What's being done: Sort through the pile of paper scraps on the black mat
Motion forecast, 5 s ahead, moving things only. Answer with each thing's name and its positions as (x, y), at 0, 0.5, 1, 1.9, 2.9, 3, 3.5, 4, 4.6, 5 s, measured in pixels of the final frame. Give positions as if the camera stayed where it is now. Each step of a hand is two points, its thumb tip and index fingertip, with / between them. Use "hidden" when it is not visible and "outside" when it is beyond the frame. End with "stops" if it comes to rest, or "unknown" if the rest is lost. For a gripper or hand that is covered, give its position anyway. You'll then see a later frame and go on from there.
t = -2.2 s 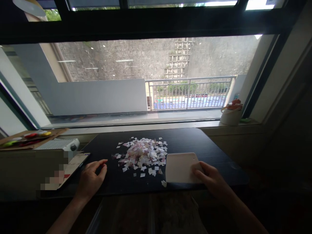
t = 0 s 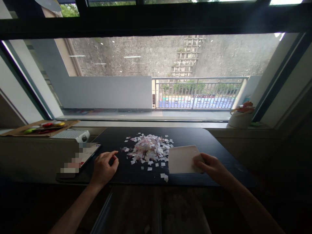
white plastic scraper card: (184, 159) (176, 163) (186, 165) (175, 161) (167, 167) (162, 160) (155, 163) (151, 170) (149, 170) (171, 162)
right hand: (193, 163)/(194, 165) (187, 164)/(189, 166) (195, 166)/(194, 165) (182, 164)/(184, 167) (175, 170)/(176, 173) (170, 165)/(171, 168) (163, 166)/(165, 170) (161, 172)/(162, 174) (158, 172)/(161, 176) (180, 164)/(180, 166)

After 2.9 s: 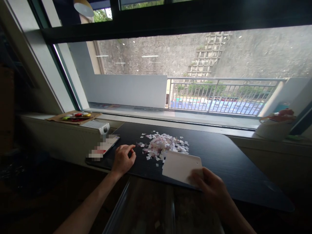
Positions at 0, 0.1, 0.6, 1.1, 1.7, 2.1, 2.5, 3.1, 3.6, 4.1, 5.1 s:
white plastic scraper card: (182, 168) (177, 160) (169, 162) (166, 168) (164, 168) (186, 164) (187, 159) (180, 159) (180, 163) (197, 159) (179, 171)
small clump of white paper scraps: hidden hidden hidden hidden hidden hidden hidden hidden hidden (169, 167) (159, 171)
right hand: (192, 173)/(191, 176) (185, 166)/(186, 169) (178, 167)/(180, 170) (176, 171)/(176, 174) (173, 172)/(175, 175) (196, 168)/(196, 169) (195, 166)/(194, 167) (189, 166)/(189, 169) (190, 170)/(190, 172) (203, 166)/(204, 168) (191, 172)/(189, 175)

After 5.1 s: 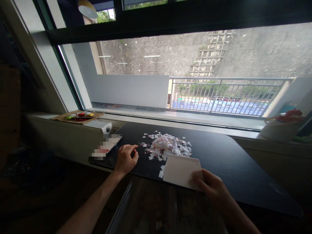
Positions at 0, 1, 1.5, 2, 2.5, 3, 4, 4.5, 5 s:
white plastic scraper card: (182, 172) (178, 162) (174, 164) (174, 169) (202, 160) (203, 161) (205, 165) (211, 166) (216, 169)
small clump of white paper scraps: (162, 172) (154, 177) (154, 177) hidden hidden hidden hidden hidden hidden
small cluster of pale paper scraps: hidden hidden hidden hidden (186, 169) (181, 172) (190, 175) (196, 176) (200, 184)
right hand: (194, 174)/(192, 176) (187, 167)/(186, 168) (181, 168)/(181, 169) (185, 170)/(184, 172) (212, 164)/(212, 169) (212, 167)/(211, 171) (215, 171)/(217, 175) (222, 171)/(222, 175) (229, 173)/(224, 173)

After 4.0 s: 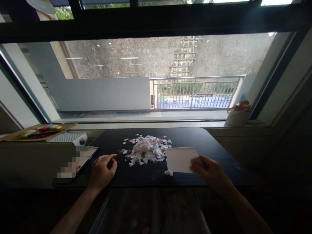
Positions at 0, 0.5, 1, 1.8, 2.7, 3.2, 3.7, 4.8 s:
white plastic scraper card: (182, 160) (187, 159) (192, 161) (193, 163) (203, 174) (184, 155) (186, 162) (162, 159)
small cluster of pale paper scraps: (169, 173) (174, 172) (177, 179) (177, 179) hidden hidden hidden hidden
right hand: (190, 163)/(192, 166) (195, 162)/(197, 165) (201, 162)/(198, 163) (202, 164)/(200, 166) (216, 178)/(212, 181) (193, 159)/(193, 161) (194, 165)/(194, 167) (169, 162)/(169, 162)

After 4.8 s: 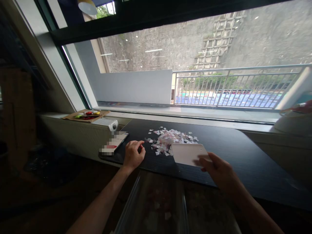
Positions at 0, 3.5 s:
white plastic scraper card: (190, 155) (219, 155)
right hand: (199, 159)/(197, 159) (228, 157)/(226, 154)

